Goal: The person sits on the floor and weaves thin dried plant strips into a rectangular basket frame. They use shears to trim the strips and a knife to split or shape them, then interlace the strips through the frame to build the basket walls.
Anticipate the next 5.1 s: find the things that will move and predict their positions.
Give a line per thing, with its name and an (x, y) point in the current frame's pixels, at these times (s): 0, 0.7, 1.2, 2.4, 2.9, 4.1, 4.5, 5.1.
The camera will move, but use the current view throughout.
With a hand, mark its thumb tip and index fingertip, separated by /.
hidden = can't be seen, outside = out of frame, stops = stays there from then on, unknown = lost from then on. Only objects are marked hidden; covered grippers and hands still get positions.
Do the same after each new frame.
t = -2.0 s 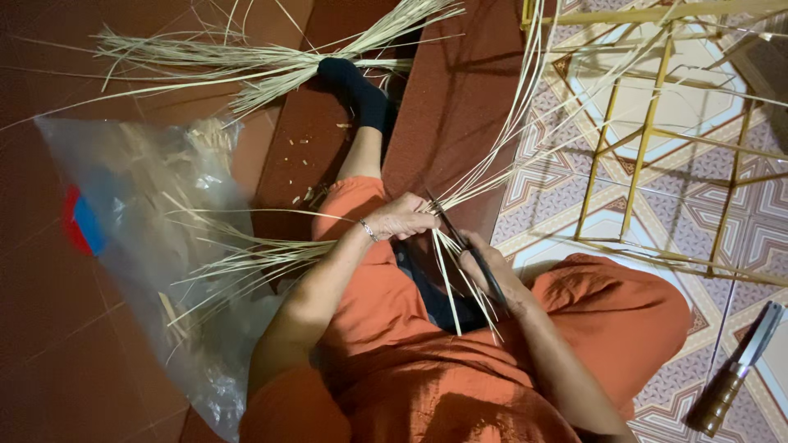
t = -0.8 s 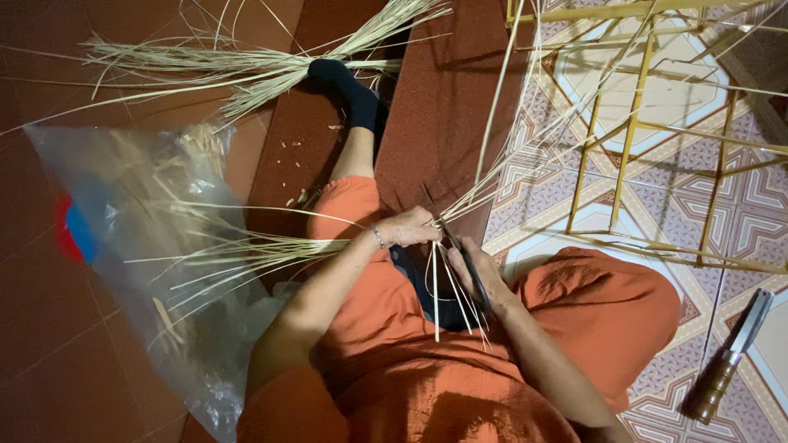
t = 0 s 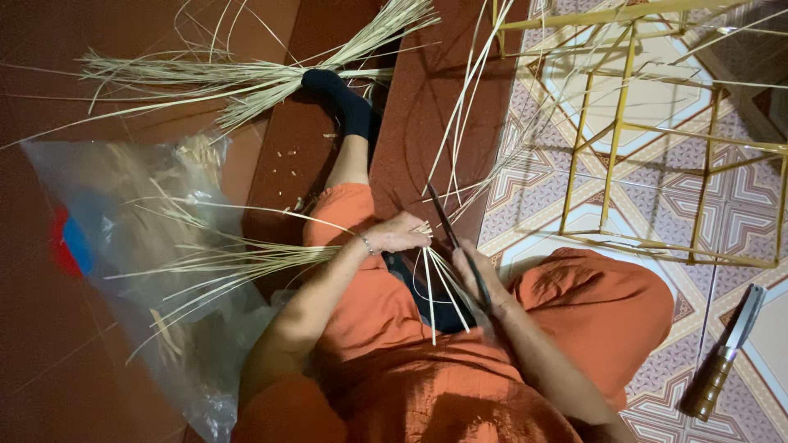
black metal shears: (458, 249) (526, 222) (442, 242) (430, 254) stops
bundle of pale plant strips: (388, 241) (339, 184) (336, 155) (412, 197) (410, 203) (381, 231) (393, 222) (395, 220)
left hand: (429, 243)/(419, 243) (364, 166)/(352, 185) (356, 132)/(360, 143) (441, 178)/(448, 183) (434, 176)/(442, 181) (334, 126)/(342, 121) (427, 171)/(430, 167) (444, 179)/(451, 180)
right hand: (453, 251)/(449, 244) (524, 233)/(509, 224) (445, 258)/(449, 227) (473, 192)/(466, 185) (484, 198)/(476, 196) (566, 215)/(554, 215) (556, 215)/(545, 214) (565, 199)/(555, 201)

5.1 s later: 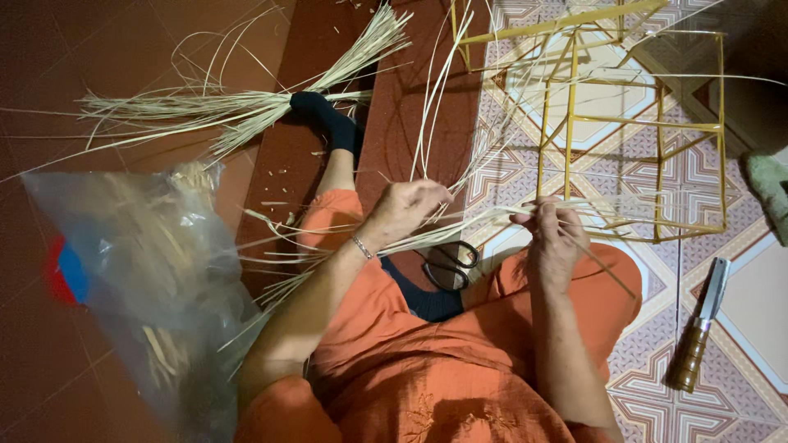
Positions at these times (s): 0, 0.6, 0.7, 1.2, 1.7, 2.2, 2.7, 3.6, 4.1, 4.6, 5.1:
bundle of pale plant strips: (400, 234) (309, 205) (307, 204) (337, 207) (354, 235) (366, 242) (351, 234) (360, 279) (399, 268) (412, 261) (433, 255)
thin peeled strip shavings: hidden (509, 211) (511, 211) (599, 228) outside outside outside (740, 321) stops
left hand: (443, 194)/(449, 195) (278, 139)/(298, 140) (280, 137)/(299, 138) (348, 136)/(359, 132) (386, 167)/(394, 167) (398, 195)/(403, 200) (385, 186)/(390, 195) (430, 206)/(435, 209) (466, 222)/(473, 227) (477, 222)/(480, 233) (529, 236)/(524, 208)
right hand: (549, 206)/(541, 209) (603, 202)/(596, 214) (604, 202)/(597, 213) (760, 239)/(750, 244) outside outside outside (441, 276)/(429, 282) (448, 252)/(446, 237) (430, 270)/(428, 260) (469, 247)/(465, 247)

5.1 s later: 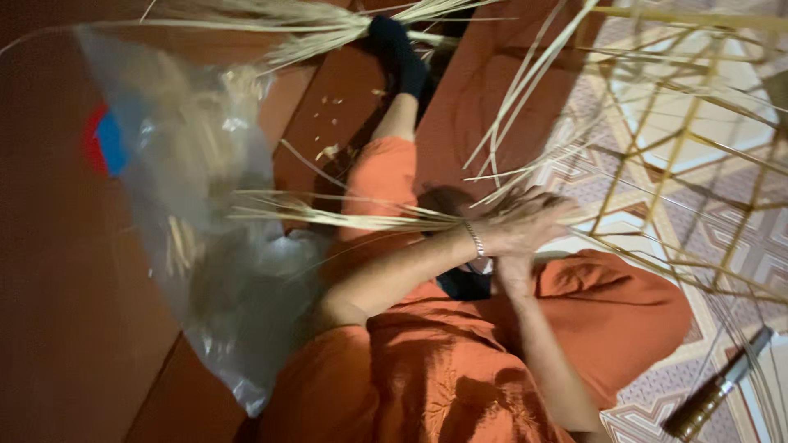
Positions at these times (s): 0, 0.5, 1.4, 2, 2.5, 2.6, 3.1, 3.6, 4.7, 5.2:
bundle of pale plant strips: (462, 224) (501, 198) (573, 153) (445, 105) (462, 109) (447, 113) (427, 102) (485, 120) (502, 139) (493, 130)
bunch of long pale strips: (523, 98) (523, 98) (523, 98) (523, 98) (523, 98) (523, 98) (523, 98) (555, 117) (556, 140) (566, 143)
left hand: (566, 233)/(572, 205) (459, 197)/(446, 191) (482, 165)/(481, 172) (456, 113)/(478, 126) (471, 158)/(490, 168) (464, 155)/(477, 163) (454, 133)/(455, 128) (482, 178)/(484, 154) (510, 186)/(496, 186) (516, 184)/(509, 171)
right hand: (499, 226)/(493, 225) (641, 206)/(623, 212) (787, 212)/(763, 195) (522, 204)/(473, 192) (525, 191)/(479, 187) (505, 202)/(466, 199) (522, 211)/(528, 205) (502, 212)/(518, 193) (497, 199)/(494, 201) (510, 204)/(509, 209)

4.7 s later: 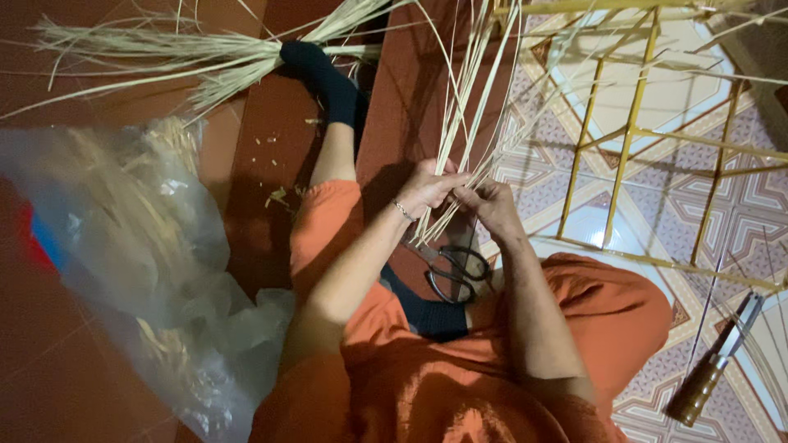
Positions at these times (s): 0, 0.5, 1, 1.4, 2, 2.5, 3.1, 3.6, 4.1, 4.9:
bundle of pale plant strips: (448, 129) (431, 131) (457, 133) (472, 142) (484, 148) (477, 141) (481, 151) (479, 147) (472, 152) (466, 139)
bunch of long pale strips: (486, 141) (484, 189) (500, 207) hidden hidden hidden hidden hidden hidden hidden
left hand: (467, 175)/(454, 178) (466, 182)/(458, 167) (480, 160)/(478, 172) (500, 184)/(492, 185) (504, 200)/(497, 209) (500, 200)/(495, 211) (505, 205)/(502, 214) (502, 198)/(501, 210) (480, 173)/(494, 185) (464, 180)/(475, 194)
right hand: (458, 191)/(456, 192) (467, 199)/(468, 203) (531, 214)/(500, 202) (526, 237)/(491, 218) (529, 233)/(491, 212) (539, 232)/(495, 210) (546, 232)/(502, 207) (531, 216)/(500, 208) (476, 241)/(471, 243) (455, 240)/(452, 228)

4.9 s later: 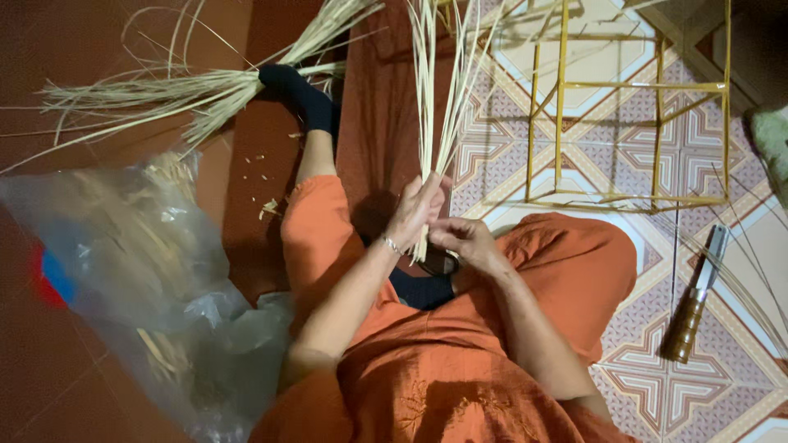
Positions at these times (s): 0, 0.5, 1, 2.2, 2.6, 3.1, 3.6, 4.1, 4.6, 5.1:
black metal shears: (436, 258) (436, 258) (436, 258) (436, 258) (436, 258) (436, 258) (408, 229) (414, 226) (453, 207) (444, 202)
bundle of pale plant strips: (433, 141) (419, 149) (377, 193) (359, 227) (349, 236) (332, 252) (327, 228) (324, 217) (316, 224) (316, 239)
left hand: (435, 175)/(448, 187) (365, 237)/(380, 246) (292, 294)/(303, 298) (255, 289)/(255, 290) (332, 250)/(318, 203) (424, 200)/(413, 202) (403, 168)/(406, 178) (392, 149)/(398, 156) (388, 155)/(388, 162) (402, 179)/(401, 183)
right hand: (438, 233)/(435, 223) (389, 181)/(381, 155) (362, 193)/(358, 193) (383, 207)/(380, 207) (380, 206)/(379, 206) (389, 211)/(389, 204) (431, 248)/(428, 223) (433, 242)/(437, 216) (467, 221)/(458, 219) (453, 212)/(453, 193)

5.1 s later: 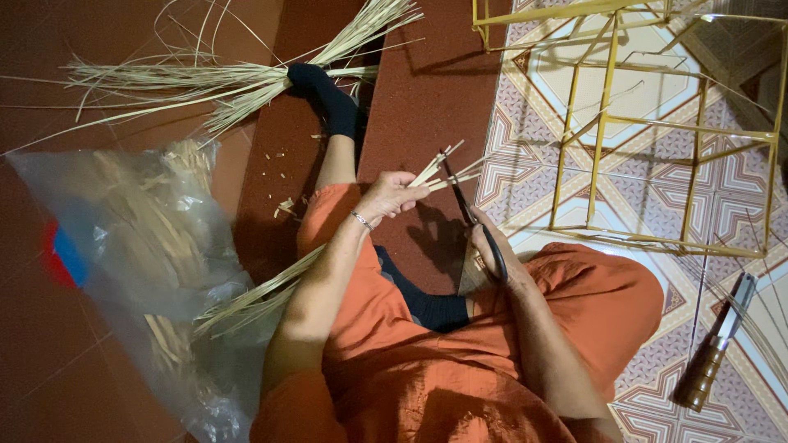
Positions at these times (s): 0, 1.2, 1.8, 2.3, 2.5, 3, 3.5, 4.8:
black metal shears: (472, 221) (472, 224) (470, 230) (467, 224) (455, 227) (437, 244) (472, 254) (472, 254)
bundle of pale plant strips: (335, 244) (330, 250) (325, 253) (323, 248) (325, 245) (338, 222) (432, 241) (437, 270)
left hand: (427, 191)/(425, 194) (425, 192)/(427, 203) (429, 202)/(430, 214) (423, 194)/(425, 206) (419, 189)/(418, 183) (434, 166)/(422, 167) (524, 182)/(517, 170) (484, 170)/(481, 171)
right hand: (473, 228)/(474, 207) (470, 225)/(464, 223) (468, 233)/(467, 224) (460, 234)/(461, 227) (442, 240)/(461, 218) (438, 254)/(435, 233) (415, 248)/(408, 253) (436, 264)/(426, 267)

